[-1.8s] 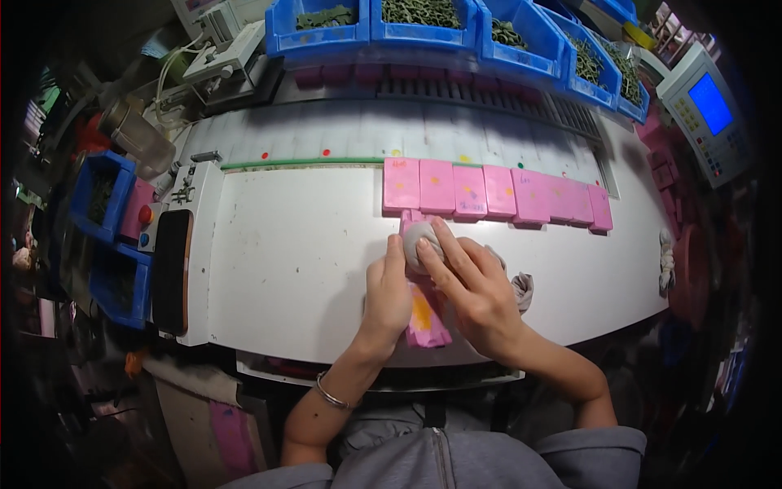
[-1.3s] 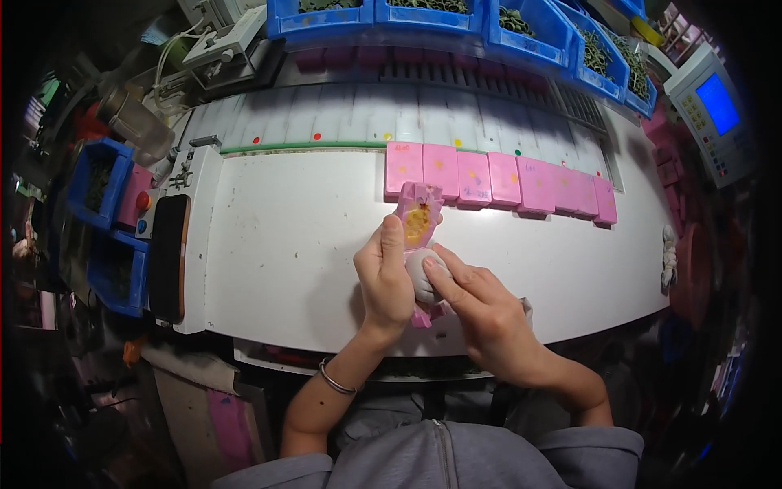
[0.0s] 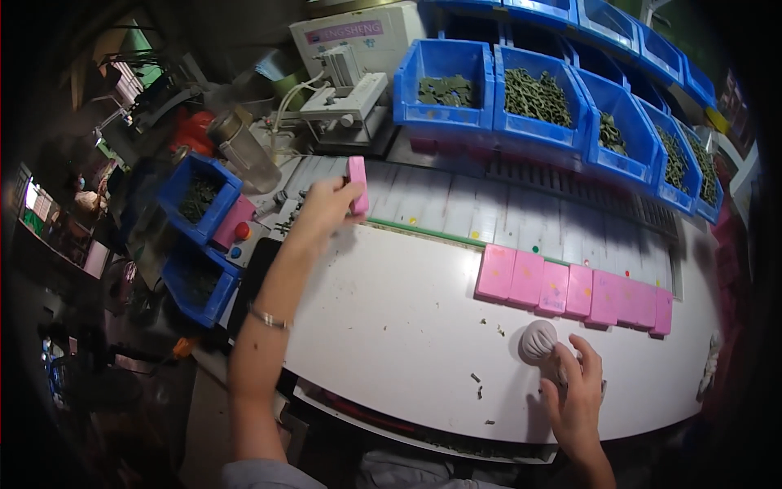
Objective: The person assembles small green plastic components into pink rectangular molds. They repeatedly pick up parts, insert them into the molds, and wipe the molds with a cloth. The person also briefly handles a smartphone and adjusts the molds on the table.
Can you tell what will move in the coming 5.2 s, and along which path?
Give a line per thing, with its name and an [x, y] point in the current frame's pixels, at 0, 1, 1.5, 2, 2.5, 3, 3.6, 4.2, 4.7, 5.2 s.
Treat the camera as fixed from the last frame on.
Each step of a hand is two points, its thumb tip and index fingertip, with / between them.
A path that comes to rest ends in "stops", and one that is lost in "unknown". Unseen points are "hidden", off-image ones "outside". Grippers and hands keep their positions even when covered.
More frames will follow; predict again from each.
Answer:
pink mold with yellow cavity: [357, 186] [347, 168] [347, 168] [347, 168] [347, 168] hidden hidden hidden hidden hidden
gray tied cloth pouch: [545, 351] [634, 356] [639, 362] [710, 349] [711, 361] [711, 361] [705, 353] [728, 303] [677, 336] [677, 336]
pink mold with red writing: [495, 273] [495, 273] [495, 273] [495, 273] [495, 273] [380, 248] [385, 249] [387, 250] [379, 256] [383, 255]
pink mold with orange dot: [527, 280] [527, 280] [527, 280] [527, 280] [527, 280] [413, 259] [416, 260] [422, 262] [407, 260] [415, 263]
pink mold with blue characters: [555, 287] [555, 287] [555, 287] [555, 287] [555, 287] [449, 270] [463, 273] [463, 273] [437, 267] [445, 270]
pink mold with yellow dot: [579, 291] [579, 291] [579, 291] [579, 291] [579, 291] [477, 274] [498, 281] [498, 281] [470, 271] [476, 274]
large pink mold marked 600: [604, 298] [604, 298] [604, 298] [604, 298] [604, 298] [502, 279] [498, 274] [498, 274] [498, 274] [509, 280]
pink mold with green dot: [627, 302] [627, 302] [627, 302] [627, 302] [627, 302] [542, 286] [541, 284] [541, 284] [541, 284] [547, 285]
pink mold with blue corner writing: [646, 306] [646, 306] [646, 306] [646, 306] [646, 306] [573, 294] [572, 293] [572, 293] [572, 293] [578, 292]
pink mold with blue V mark: [662, 312] [662, 312] [662, 312] [662, 312] [657, 306] [605, 303] hidden hidden [602, 299] [606, 300]
left hand: [360, 182]/[364, 192] [503, 401]/[519, 335] [450, 479]/[491, 453] [525, 444]/[559, 414] [484, 439]/[510, 427] [426, 296]/[402, 230] [394, 293]/[392, 231] [405, 292]/[396, 232] [488, 311]/[481, 250] [460, 302]/[428, 233]
right hand: [550, 384]/[563, 346] [631, 383]/[649, 348] [634, 387]/[649, 354] [700, 360]/[711, 339] [650, 295]/[656, 283] [597, 306]/[612, 279] [705, 351]/[710, 351] [718, 326]/[732, 305] [626, 322]/[645, 290] [589, 320]/[612, 283]

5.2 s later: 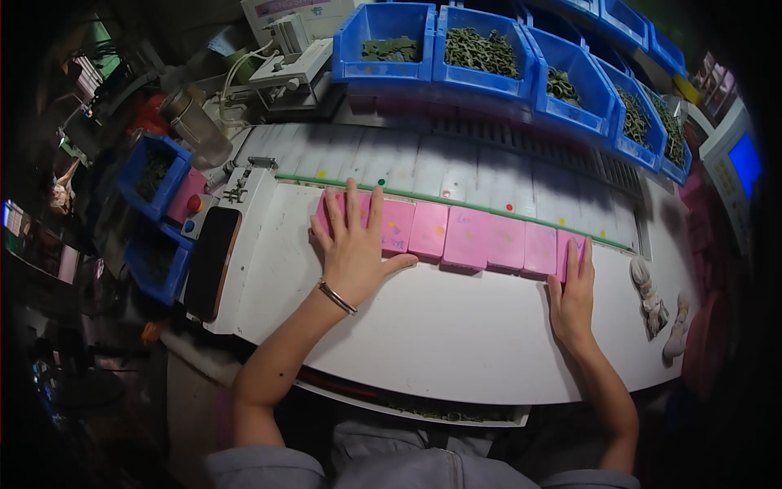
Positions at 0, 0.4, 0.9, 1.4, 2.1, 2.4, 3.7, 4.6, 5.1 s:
black smartphone: [211, 263] [211, 263] [211, 263] [211, 263] [211, 263] [211, 263] [378, 323] [414, 345] [406, 341]
pink mold with blue characters: [396, 227] [404, 223] [404, 221] [399, 221] [404, 220] [409, 216] [397, 219] stops
left hand: [413, 260]/[376, 191] [416, 257]/[389, 188] [417, 255]/[388, 188] [406, 258]/[383, 186] [417, 255]/[390, 190] [422, 247]/[393, 188] [349, 270]/[421, 279] [367, 302]/[449, 334] [336, 303]/[442, 308]
right hand: [552, 277]/[574, 239] [558, 280]/[579, 244] [559, 281]/[580, 242] [560, 285]/[578, 242] [568, 283]/[581, 243] [568, 275]/[580, 237] [405, 265]/[402, 232] [379, 215]/[399, 157] [461, 288]/[475, 228]

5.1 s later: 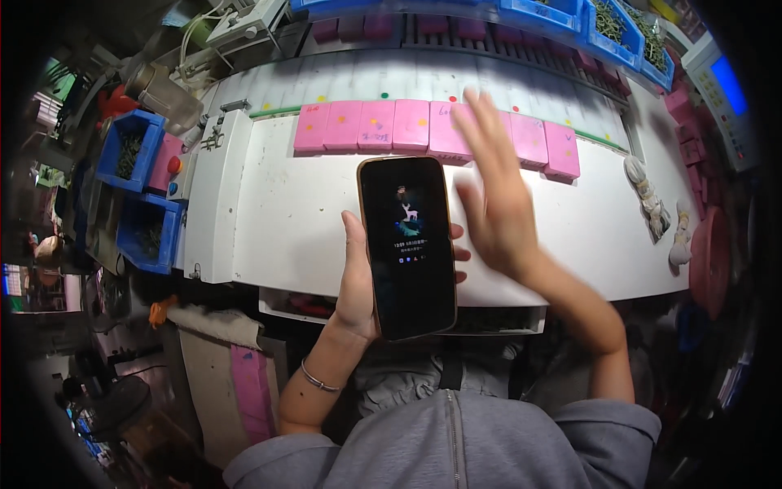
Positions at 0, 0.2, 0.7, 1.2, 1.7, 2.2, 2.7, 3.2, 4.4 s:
black smartphone: [408, 247] [415, 220] [433, 198] [424, 247] [319, 345] [349, 399] [345, 385] [351, 388] hidden
left hand: [328, 212]/[439, 199] [362, 207]/[449, 191] [383, 218]/[444, 196] [353, 202]/[449, 205] [336, 376]/[359, 294] [361, 417]/[352, 381] [366, 371]/[358, 369] [374, 401]/[353, 376] [447, 333]/[452, 281]
right hand: [454, 169]/[459, 110] [368, 344]/[372, 259] [333, 270]/[323, 170] [362, 119]/[367, 41] [454, 141]/[461, 99] [461, 206]/[461, 163] [474, 188]/[478, 149] [467, 184]/[476, 139] unknown

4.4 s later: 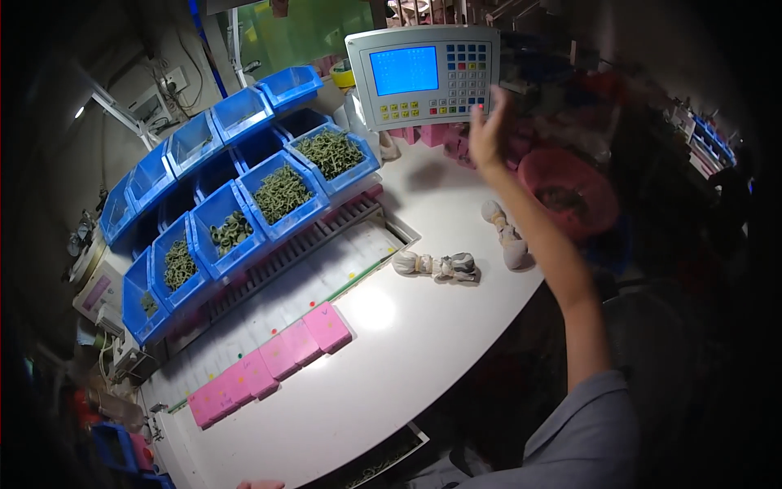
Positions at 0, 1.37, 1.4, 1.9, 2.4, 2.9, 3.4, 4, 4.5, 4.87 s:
pink mold with blue V mark: hidden [344, 373] [332, 385] [292, 437] [289, 436] [286, 433] [287, 434] [291, 434] stops
left hand: outside/[245, 472] [357, 386]/[322, 351] [349, 399]/[313, 364] [326, 456]/[275, 418] [303, 441]/[270, 417] [291, 442]/[263, 420] [288, 445]/[257, 423] [302, 456]/[290, 457] [308, 460]/[294, 468] [307, 459]/[300, 461]
right hand: [472, 108]/[489, 86] [350, 333]/[342, 332] [347, 347]/[340, 347] [305, 458]/[316, 442] [308, 447]/[315, 443] [307, 450]/[315, 444] [316, 445]/[319, 437] [327, 437]/[311, 436] [309, 455]/[308, 445] [312, 453]/[313, 444]

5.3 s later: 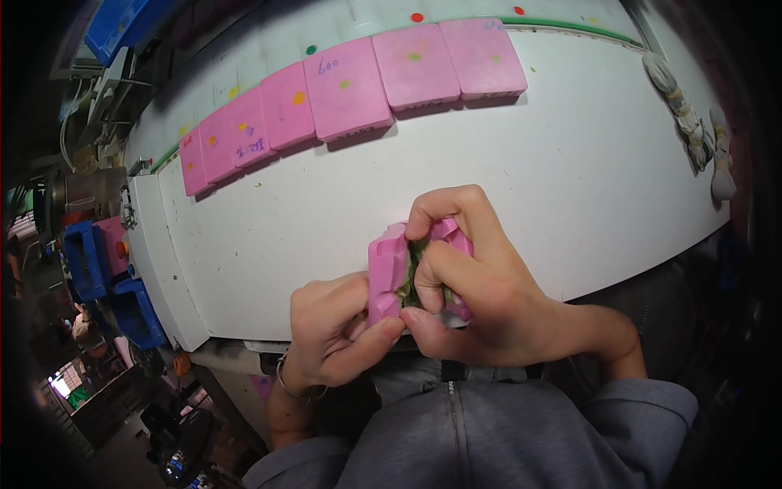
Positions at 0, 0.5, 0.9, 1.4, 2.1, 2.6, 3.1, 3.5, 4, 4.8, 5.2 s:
pink mold with blue V mark: [409, 271] [410, 272] [406, 275] [420, 273] [426, 265] [429, 264] [426, 263] [434, 261] [438, 251] [393, 353] [388, 342]
small green molded part: [411, 279] [413, 280] [401, 284] [417, 289] [424, 285] [422, 286] [410, 282] [409, 270] [421, 257] [407, 316] [419, 329]
left hand: [403, 318]/[396, 300] [404, 321]/[392, 310] [395, 323]/[388, 300] [419, 325]/[407, 310] [420, 329]/[417, 297] [417, 326]/[410, 296] [403, 320]/[400, 279] [391, 302]/[399, 267] [420, 300]/[389, 219] [260, 372]/[398, 183] [306, 436]/[422, 207]
right hand: [414, 317]/[440, 301] [420, 300]/[440, 297] [415, 311]/[437, 294] [423, 324]/[452, 297] [435, 314]/[456, 302] [437, 305]/[460, 290] [442, 305]/[460, 285] [458, 313]/[466, 295] [451, 340]/[458, 301] [444, 259]/[422, 262] [408, 197]/[368, 269]

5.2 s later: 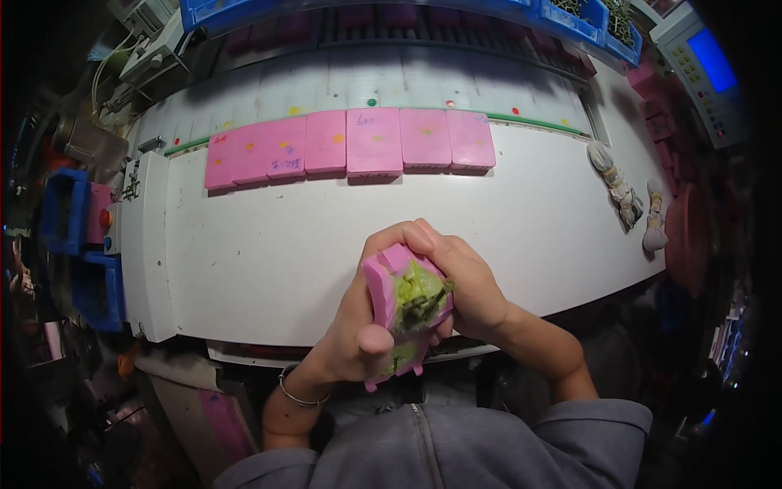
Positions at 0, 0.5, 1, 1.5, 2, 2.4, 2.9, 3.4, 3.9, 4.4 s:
pink mold with blue V mark: [404, 308] [388, 282] [393, 273] [389, 273] [393, 274] [396, 274] [357, 259] [375, 253] stops
small green molded part: [422, 306] [404, 275] [412, 262] [416, 281] [430, 296] [432, 292] [451, 307] [460, 331] [458, 337] [444, 328]
left hand: [366, 353]/[423, 230] [345, 278]/[403, 230] [354, 253]/[404, 227] [354, 251]/[401, 226] [359, 267]/[402, 232] [370, 263]/[410, 233] [388, 292]/[343, 228] [422, 339]/[433, 306] [424, 335]/[425, 316] [414, 329]/[419, 307]
right hand: [422, 217]/[374, 272] [427, 284]/[424, 268] [425, 298]/[407, 277] [456, 285]/[455, 266] [426, 305]/[430, 275] [425, 305]/[427, 287] [442, 319]/[446, 298] [442, 339]/[441, 316] stops

